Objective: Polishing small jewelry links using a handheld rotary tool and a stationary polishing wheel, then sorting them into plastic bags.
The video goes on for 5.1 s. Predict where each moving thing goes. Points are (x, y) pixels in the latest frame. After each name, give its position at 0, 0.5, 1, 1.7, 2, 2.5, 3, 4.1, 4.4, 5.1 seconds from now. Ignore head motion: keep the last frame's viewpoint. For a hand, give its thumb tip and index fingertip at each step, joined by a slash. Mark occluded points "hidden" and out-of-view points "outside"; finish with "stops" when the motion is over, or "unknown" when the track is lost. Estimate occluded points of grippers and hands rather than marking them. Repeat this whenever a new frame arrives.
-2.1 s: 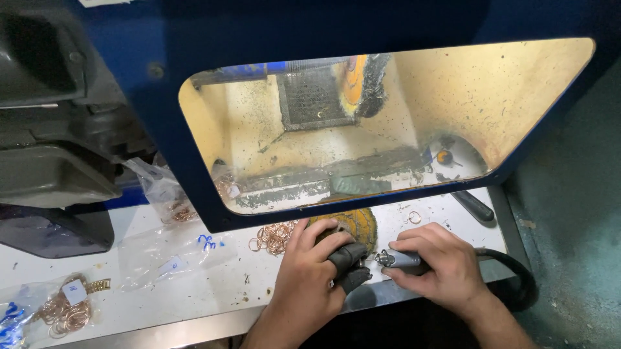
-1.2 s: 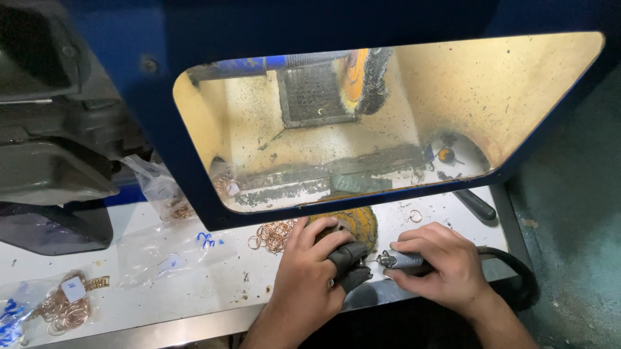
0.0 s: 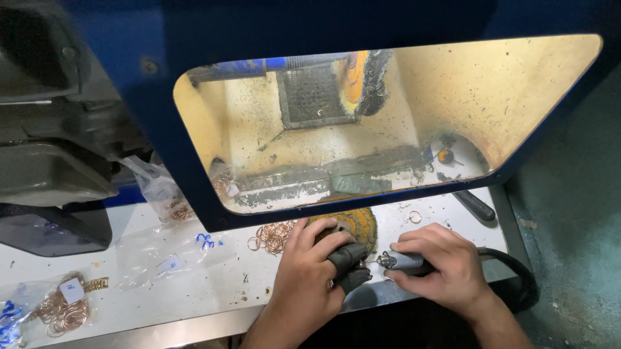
gray handheld rotary tool: (405, 261) (404, 258) (405, 260) (404, 261) (405, 261) (404, 258) (435, 253) (449, 237) (447, 236) (444, 218)
left hand: (337, 277)/(353, 258) (341, 274)/(356, 253) (356, 273)/(356, 256) (359, 271)/(359, 255) (364, 273)/(359, 255) (353, 271)/(357, 254) (363, 276)/(356, 259) (358, 280)/(358, 258) (303, 257)/(279, 227) (270, 272)/(249, 241)
right hand: (384, 270)/(395, 248) (383, 267)/(393, 245) (385, 270)/(395, 248) (384, 270)/(395, 249) (385, 269)/(395, 248) (383, 267)/(394, 245) (415, 256)/(428, 237) (429, 234)/(446, 220) (426, 235)/(445, 219) (421, 220)/(437, 198)

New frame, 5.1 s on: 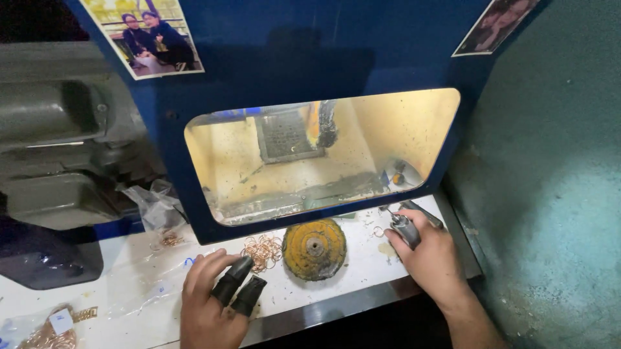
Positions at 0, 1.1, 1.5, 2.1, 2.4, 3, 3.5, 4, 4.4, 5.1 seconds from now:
gray handheld rotary tool: (407, 231) (354, 240) (388, 237) (388, 234) (391, 264) (374, 267) stops
small copper ring: (378, 232) hidden hidden (340, 273) stops
left hand: (259, 287)/(239, 259) (333, 282)/(328, 260) (342, 283)/(330, 263) (341, 280)/(329, 259) (341, 279)/(332, 258) (324, 278)/(336, 255) (328, 279)/(334, 257) (333, 278)/(335, 258) (323, 279)/(334, 256) (332, 278)/(335, 258)
right hand: (389, 234)/(400, 215) (330, 272)/(340, 229) (374, 242)/(392, 219) (371, 243)/(384, 218) (378, 270)/(385, 250) (359, 274)/(361, 255) stops

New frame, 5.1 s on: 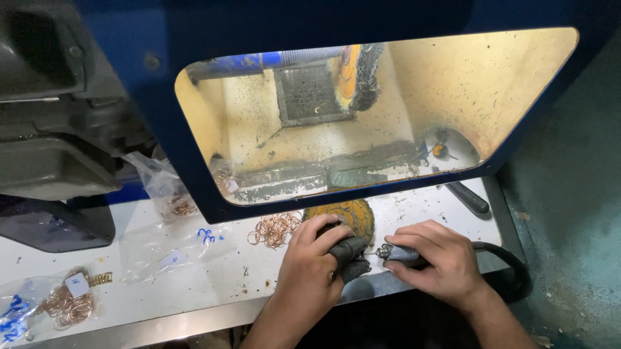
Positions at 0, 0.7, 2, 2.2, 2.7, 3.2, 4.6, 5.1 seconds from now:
gray handheld rotary tool: (403, 254) (403, 252) (402, 252) (410, 254) (442, 232) (444, 235) (415, 142) (415, 142)
left hand: (351, 260)/(356, 239) (357, 262)/(357, 238) (367, 263)/(358, 237) (359, 263)/(360, 240) (353, 273)/(340, 256) (268, 259)/(264, 227) unknown
right hand: (383, 261)/(388, 239) (383, 261)/(389, 239) (383, 259)/(389, 239) (392, 259)/(399, 236) (425, 232)/(438, 215) (424, 233)/(439, 214) unknown

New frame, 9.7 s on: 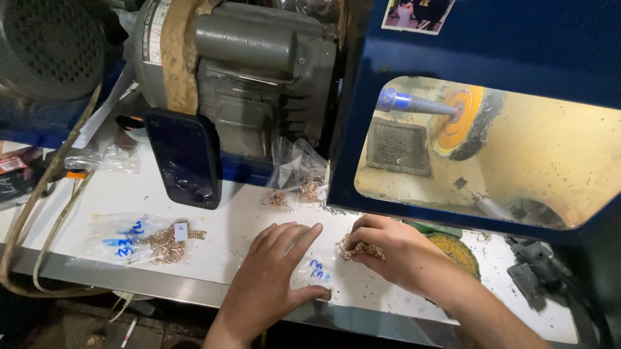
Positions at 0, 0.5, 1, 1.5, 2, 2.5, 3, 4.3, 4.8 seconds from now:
bunch of loose copper rings: (360, 250) (362, 254) (350, 255) (333, 252) (355, 253) (331, 257) (331, 254) (326, 253) (313, 253)
left hand: (329, 298)/(321, 229) (328, 293)/(318, 227) (328, 292)/(319, 228) (325, 288)/(320, 228) (324, 288)/(318, 227) (322, 289)/(318, 228) (323, 287)/(318, 227) (321, 283)/(316, 228) (322, 280)/(315, 227)
right hand: (353, 257)/(347, 251) (351, 266)/(349, 262) (337, 263)/(333, 250) (342, 252)/(330, 236) (361, 259)/(348, 237) (345, 257)/(338, 244) (332, 258)/(336, 243) (338, 257)/(335, 243) (333, 255)/(320, 239)

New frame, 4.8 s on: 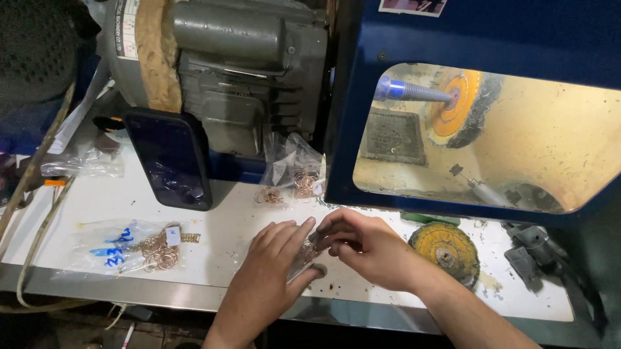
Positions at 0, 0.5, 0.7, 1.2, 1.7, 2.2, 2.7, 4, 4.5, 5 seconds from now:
clear plastic bag marked 33: (301, 258) (296, 265) (288, 257) (304, 254) (318, 260) stops
bunch of loose copper rings: (312, 249) (340, 254) (350, 256) (373, 261) (368, 257) (349, 248) (344, 255) (334, 255) (331, 255) (326, 257)
left hand: (323, 274)/(313, 222) (310, 266)/(300, 210) (304, 258)/(284, 201) (319, 263)/(302, 204) (341, 295)/(329, 219) (338, 282)/(324, 215) (337, 279)/(323, 214) (335, 283)/(328, 225) stops
right hand: (333, 249)/(319, 234) (310, 254)/(294, 256) (324, 256)/(304, 255) (385, 288)/(376, 248) (370, 256)/(362, 251) (341, 248)/(343, 237) (363, 251)/(348, 233) (349, 255)/(342, 239) (363, 241)/(359, 234) (358, 249)/(344, 236)

